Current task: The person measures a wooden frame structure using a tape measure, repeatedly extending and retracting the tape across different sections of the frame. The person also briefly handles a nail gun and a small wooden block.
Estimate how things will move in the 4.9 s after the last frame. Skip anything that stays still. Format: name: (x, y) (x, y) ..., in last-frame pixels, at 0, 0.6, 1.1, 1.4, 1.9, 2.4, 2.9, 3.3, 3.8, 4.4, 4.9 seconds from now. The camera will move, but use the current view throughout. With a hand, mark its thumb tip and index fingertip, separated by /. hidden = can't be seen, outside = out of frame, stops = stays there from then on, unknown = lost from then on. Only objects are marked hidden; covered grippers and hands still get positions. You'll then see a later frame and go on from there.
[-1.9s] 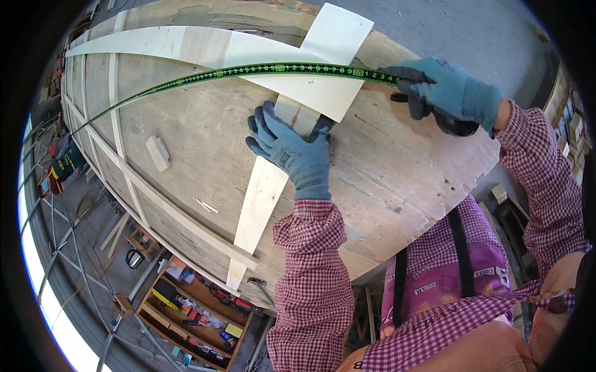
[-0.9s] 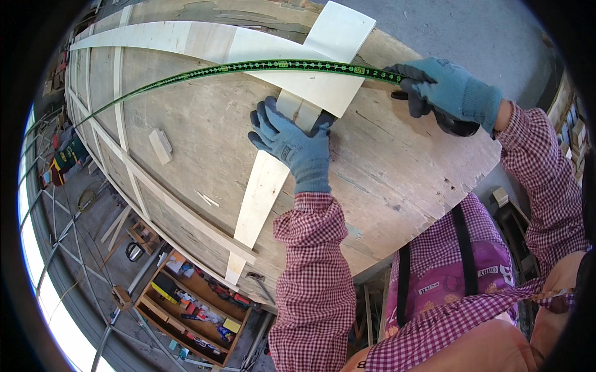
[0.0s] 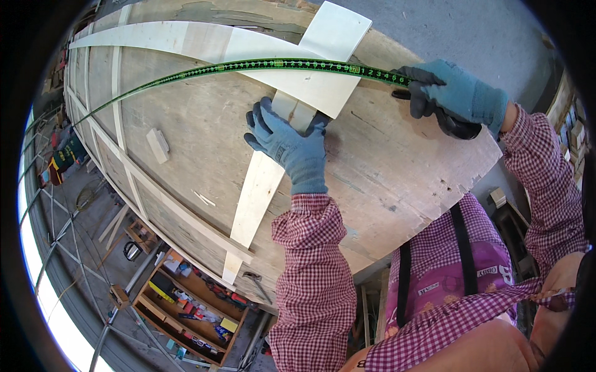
black tape measure with green blade: (457, 125) (462, 131) (464, 129) (464, 129) (457, 123) (457, 112) (456, 114) (454, 114) (454, 117) (455, 118) (454, 122)
pale wooden slat frame: (123, 155) (122, 165) (125, 154) (123, 163) (109, 176) stops
left hand: (324, 116)/(265, 99) (320, 121)/(260, 107) (322, 114)/(265, 100) (319, 119)/(263, 106) (327, 114)/(263, 106) (334, 104)/(271, 97) (335, 103)/(272, 96) (340, 107)/(275, 92) (343, 113)/(277, 94) stops
right hand: (424, 86)/(401, 74) (425, 93)/(403, 84) (429, 91)/(407, 77) (426, 92)/(404, 81) (426, 94)/(402, 90) (435, 87)/(410, 83) (432, 88)/(409, 82) (431, 88)/(408, 81) (433, 93)/(408, 83) (433, 89)/(407, 81) (434, 94)/(411, 88)

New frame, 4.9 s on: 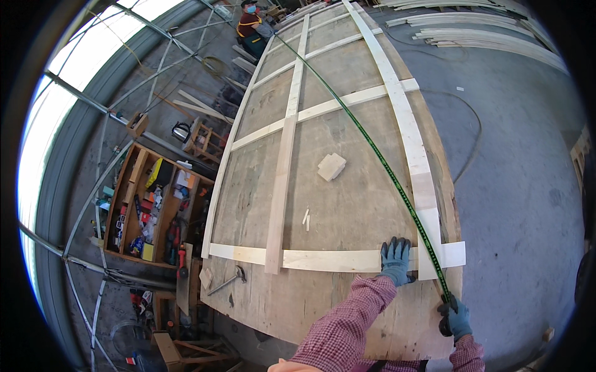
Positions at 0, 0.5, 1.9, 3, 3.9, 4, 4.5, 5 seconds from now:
black tape measure with green blade: (445, 325) (449, 327) (443, 338) (441, 332) (438, 330) (435, 332) stops
pale wooden slat frame: (292, 119) (304, 123) (321, 136) (329, 160) (372, 195) (372, 195) (368, 193) (369, 190)
left hand: (412, 278)/(407, 242) (430, 245)/(416, 236) (440, 306)/(448, 309) (437, 303)/(445, 303) (424, 330)/(428, 321) (408, 318)/(417, 303) (390, 283)/(397, 252) (388, 283)/(396, 252)
right hand: (451, 308)/(446, 297) (451, 309)/(448, 297) (461, 257)/(465, 240) (452, 265)/(453, 253) (439, 303)/(436, 299) (438, 305)/(437, 299) stops

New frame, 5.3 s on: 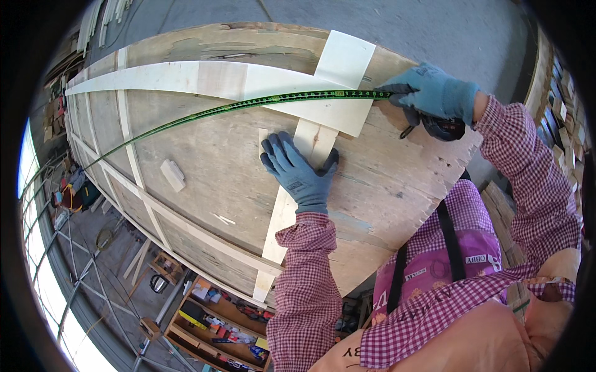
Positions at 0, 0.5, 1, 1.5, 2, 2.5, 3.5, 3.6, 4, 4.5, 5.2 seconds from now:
black tape measure with green blade: (443, 126) (441, 114) (445, 114) (452, 116) (444, 123) (445, 123) stops
left hand: (332, 151)/(283, 133) (332, 148)/(283, 131) (339, 141)/(295, 122) (341, 138)/(299, 115) (332, 148)/(289, 126) unknown
right hand: (400, 96)/(386, 88) (409, 91)/(395, 84) (411, 93)/(398, 91) (410, 94)/(394, 83) (398, 99)/(382, 91) (399, 96)/(380, 87) (399, 98)/(378, 86) (399, 98)/(379, 86) (399, 96)/(382, 85) (401, 96)/(385, 85) (400, 96)/(387, 84)

